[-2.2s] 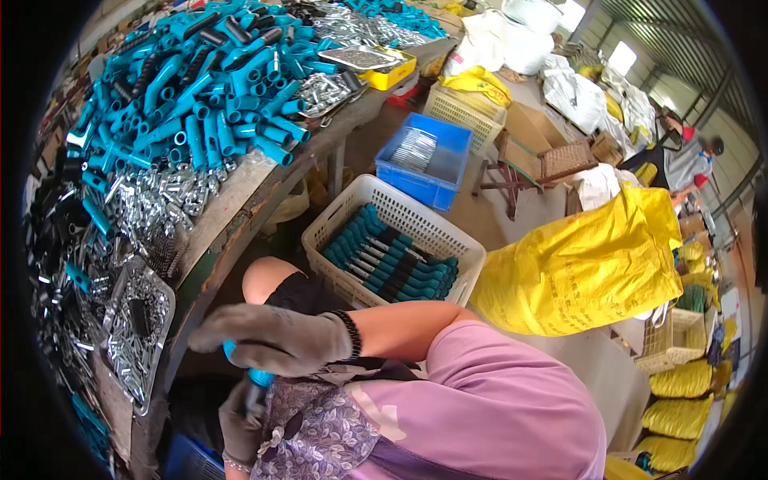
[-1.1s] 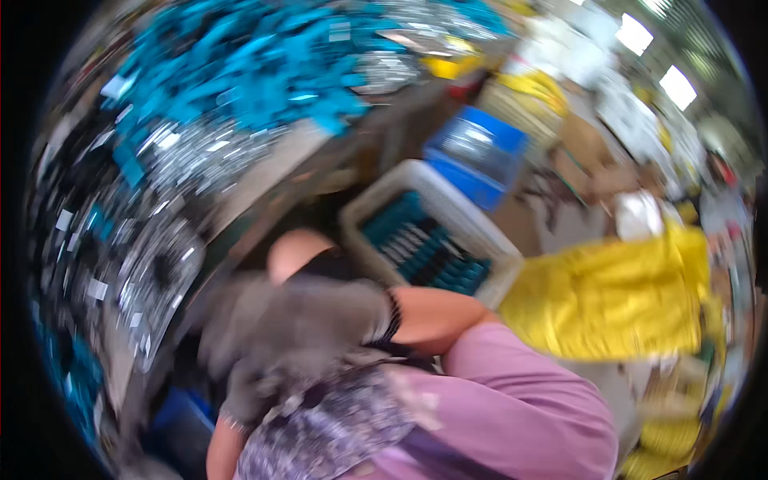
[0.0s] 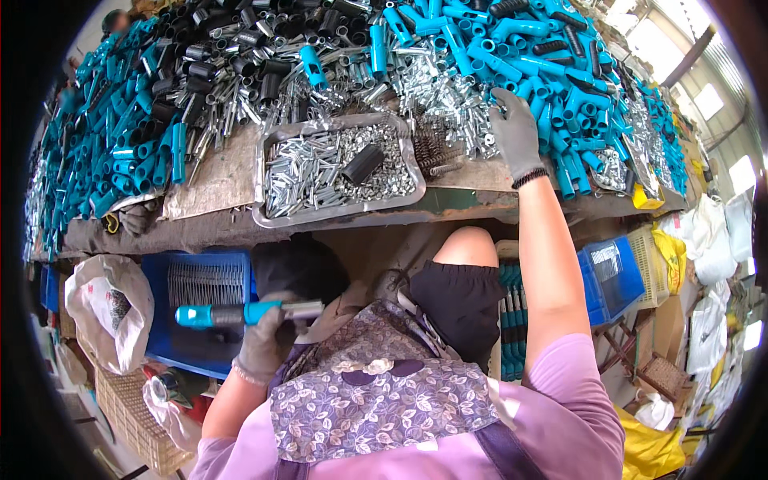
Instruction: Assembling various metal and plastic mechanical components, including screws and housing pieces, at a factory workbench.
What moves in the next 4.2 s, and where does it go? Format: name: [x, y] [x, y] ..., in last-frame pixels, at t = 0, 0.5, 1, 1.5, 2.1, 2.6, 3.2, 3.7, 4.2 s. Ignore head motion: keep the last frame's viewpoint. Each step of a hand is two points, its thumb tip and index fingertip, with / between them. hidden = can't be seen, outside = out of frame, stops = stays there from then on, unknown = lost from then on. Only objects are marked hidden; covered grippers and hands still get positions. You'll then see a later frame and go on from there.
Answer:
teal and black handle assembly with metal tube: [248, 313] [273, 291] [291, 308] [288, 314] [296, 315] [296, 310] [298, 309] [415, 290] [420, 252]
small metal end fitting: hidden [439, 181] [375, 303] [378, 309] [388, 313] [392, 304] [390, 308] hidden hidden
left hand: [275, 311]/[293, 299] [287, 278]/[310, 269] [325, 312]/[339, 295] [322, 313]/[335, 299] [333, 317]/[341, 302] [332, 311]/[341, 293] [339, 312]/[347, 298] [375, 297]/[381, 286] [370, 242]/[372, 227]
right hand: [489, 108]/[492, 96] [466, 184]/[457, 185] [380, 309]/[377, 293] [379, 315]/[377, 297] [386, 324]/[383, 298] [395, 300]/[390, 273] [397, 310]/[388, 305] [447, 307]/[433, 274] [432, 255]/[441, 237]

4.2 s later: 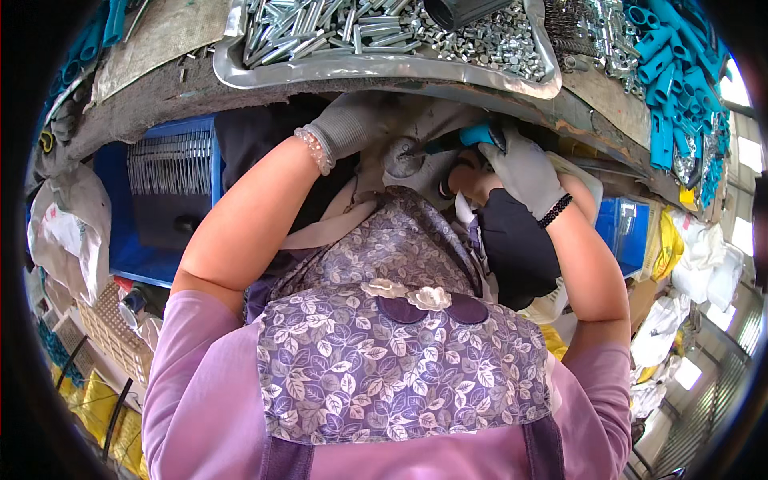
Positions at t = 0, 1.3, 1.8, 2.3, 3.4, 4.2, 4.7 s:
teal and black handle assembly with metal tube: [468, 137] hidden hidden hidden [534, 242] hidden hidden
left hand: [412, 111]/[416, 88] [431, 166]/[449, 160] [434, 122]/[449, 110] [411, 163]/[417, 154] [412, 195]/[429, 146] [412, 231]/[433, 198] [302, 226]/[313, 188]
right hand: [486, 148]/[499, 127] [443, 159]/[451, 161] [403, 160]/[401, 160] [414, 162]/[416, 161] [537, 273]/[538, 274] [617, 56]/[617, 41] outside

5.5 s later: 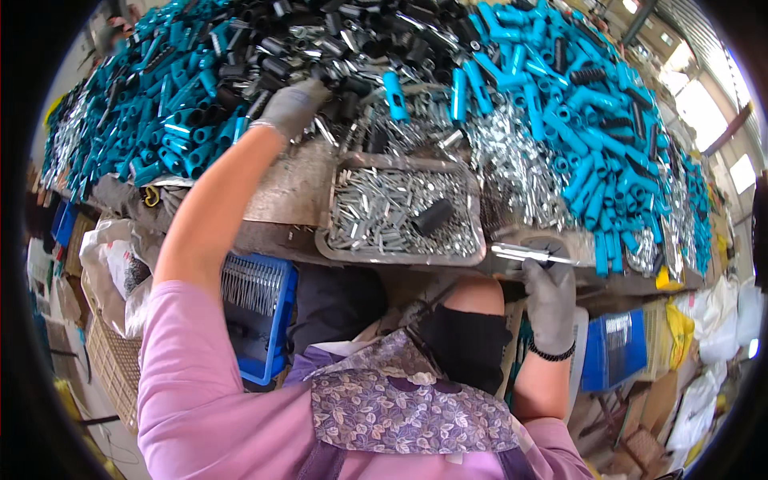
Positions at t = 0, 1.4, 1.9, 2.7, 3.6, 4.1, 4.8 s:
slotted metal tube: [528, 253] [361, 354] [350, 320] [444, 118] [353, 348] [240, 323] hidden
left hand: [316, 103]/[323, 91] [350, 364]/[345, 357] [330, 329]/[329, 325] [424, 149]/[433, 140] [358, 370]/[350, 317] [232, 314]/[231, 300] [251, 275]/[244, 267]
right hand: [528, 261]/[530, 243] [447, 135]/[450, 123] [465, 147]/[462, 132] [461, 137]/[447, 156] [367, 343]/[367, 321] [351, 313]/[357, 283] [406, 312]/[403, 297]

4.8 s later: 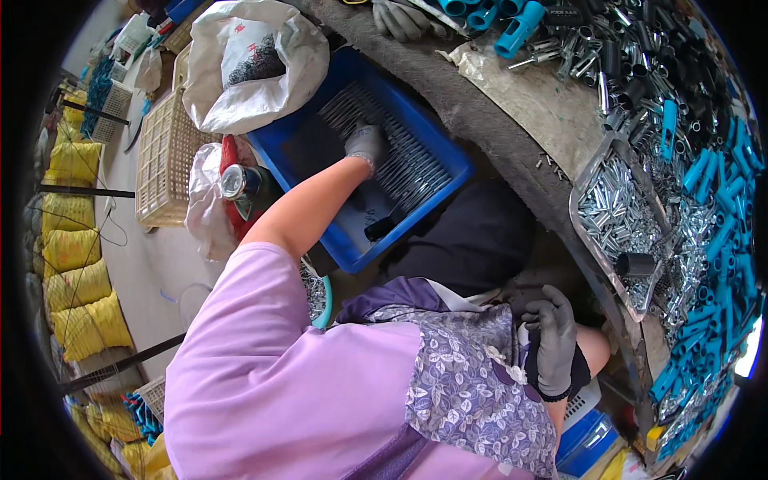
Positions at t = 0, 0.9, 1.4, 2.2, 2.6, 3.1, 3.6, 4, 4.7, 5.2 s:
slotted metal tube: hidden [532, 288] [528, 342] [537, 347] [542, 342] [535, 313] [495, 320] [488, 328] hidden hidden
short metal collar: hidden [554, 286] [543, 348] [549, 352] [556, 345] [555, 311] [529, 327] hidden hidden hidden
thin metal rod: hidden [531, 323] [559, 363] [553, 353] hidden hidden hidden hidden hidden hidden
teal slotted plastic housing: hidden hidden hidden hidden hidden hidden [564, 347] [539, 342] [502, 325] [509, 294]
left hand: [384, 144]/[379, 131] [504, 313]/[514, 307] [516, 348]/[528, 332] [520, 345]/[525, 335] [521, 338]/[522, 327] [512, 317]/[521, 309] [501, 315]/[501, 305] [506, 323]/[503, 318] [505, 311]/[503, 297] [507, 316]/[507, 292]
right hand: [545, 308]/[545, 288] [522, 329]/[527, 315] [564, 364]/[566, 364] [562, 354]/[560, 350] [582, 345]/[582, 339] [700, 323]/[707, 322] [576, 353]/[578, 345] [544, 349]/[547, 336] [515, 327]/[518, 320] [598, 225]/[596, 202]

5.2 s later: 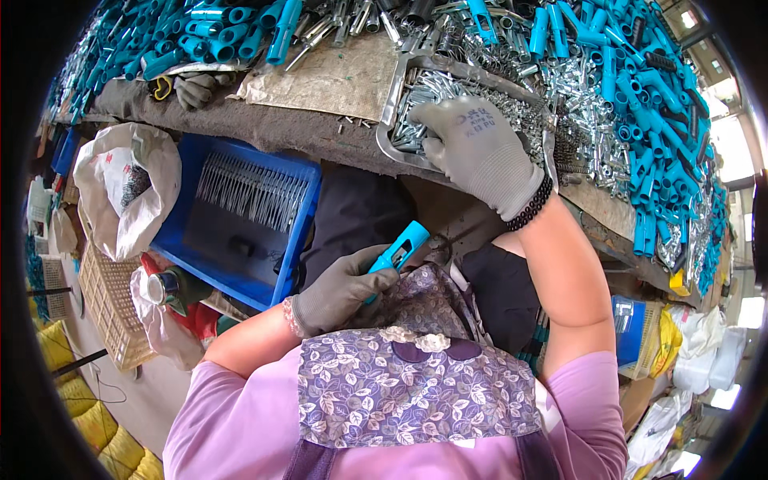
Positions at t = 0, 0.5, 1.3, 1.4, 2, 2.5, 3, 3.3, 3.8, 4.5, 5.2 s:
slotted metal tube: hidden hidden hidden hidden hidden hidden hidden hidden [400, 276] [401, 287] [403, 296]
teal slotted plastic housing: [397, 253] [397, 248] [416, 294] [419, 291] [426, 287] [433, 293] [424, 266] [400, 250] [446, 203] [470, 222] [440, 234]
small metal pin: hidden [409, 253] [411, 268] [420, 274] hidden hidden hidden hidden hidden hidden hidden
black plastic grip sleeve: [504, 148] [504, 148] [504, 148] [504, 148] [504, 148] [504, 148] [507, 139] [516, 120] stops
left hand: [398, 273]/[403, 252] [403, 275]/[405, 264] [419, 320]/[424, 290] [425, 319]/[427, 296] [430, 318]/[430, 296] [428, 322]/[435, 296] [414, 297]/[421, 266] [396, 277]/[401, 262] [440, 217]/[446, 198] [453, 256]/[460, 204] [440, 228]/[445, 225]
right hand: [439, 141]/[424, 122] [423, 255]/[422, 247] [422, 262]/[417, 263] [432, 268]/[431, 266] [443, 294]/[446, 289] [432, 308]/[436, 284] [514, 153]/[510, 121] [520, 153]/[521, 136] [527, 156]/[524, 146] [466, 244]/[474, 221] [533, 170]/[533, 163]

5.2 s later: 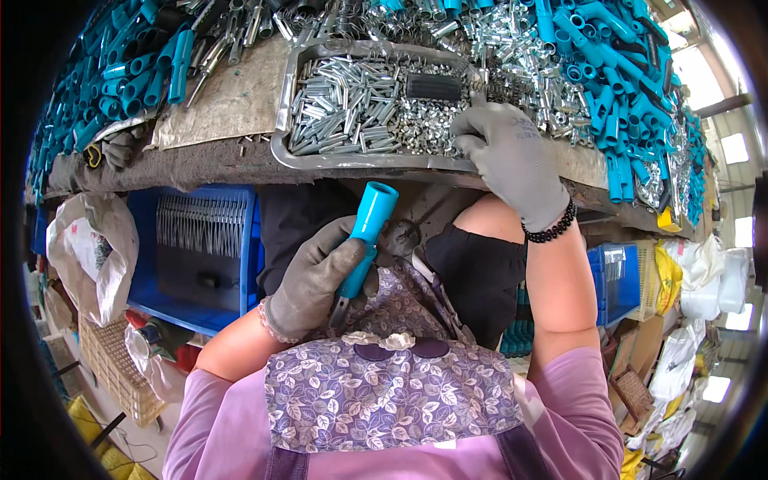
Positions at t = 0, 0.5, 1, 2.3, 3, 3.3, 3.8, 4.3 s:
slotted metal tube: [340, 312] [338, 302] [339, 299] [320, 318] hidden hidden hidden hidden
teal slotted plastic housing: [366, 236] [361, 220] [352, 209] [305, 230] [381, 284] [375, 242] [384, 265] [355, 241]
black plastic grip sleeve: [433, 86] [433, 86] [433, 86] [433, 86] [401, 263] [383, 224] [396, 263] [362, 237]
metal coil spring: hidden hidden hidden hidden hidden hidden [433, 258] [392, 216]
left hand: [356, 235]/[376, 222] [344, 214]/[379, 207] [320, 196]/[377, 205] [273, 229]/[327, 225] [365, 279]/[397, 269] [368, 250]/[396, 237] [386, 284]/[396, 251] [360, 266]/[362, 232]
right hand: [466, 137]/[466, 129] [448, 131]/[451, 122] [455, 153]/[453, 143] [412, 116]/[425, 80] [401, 290]/[402, 238] [482, 122]/[478, 91] [442, 260]/[433, 243] [595, 12]/outside

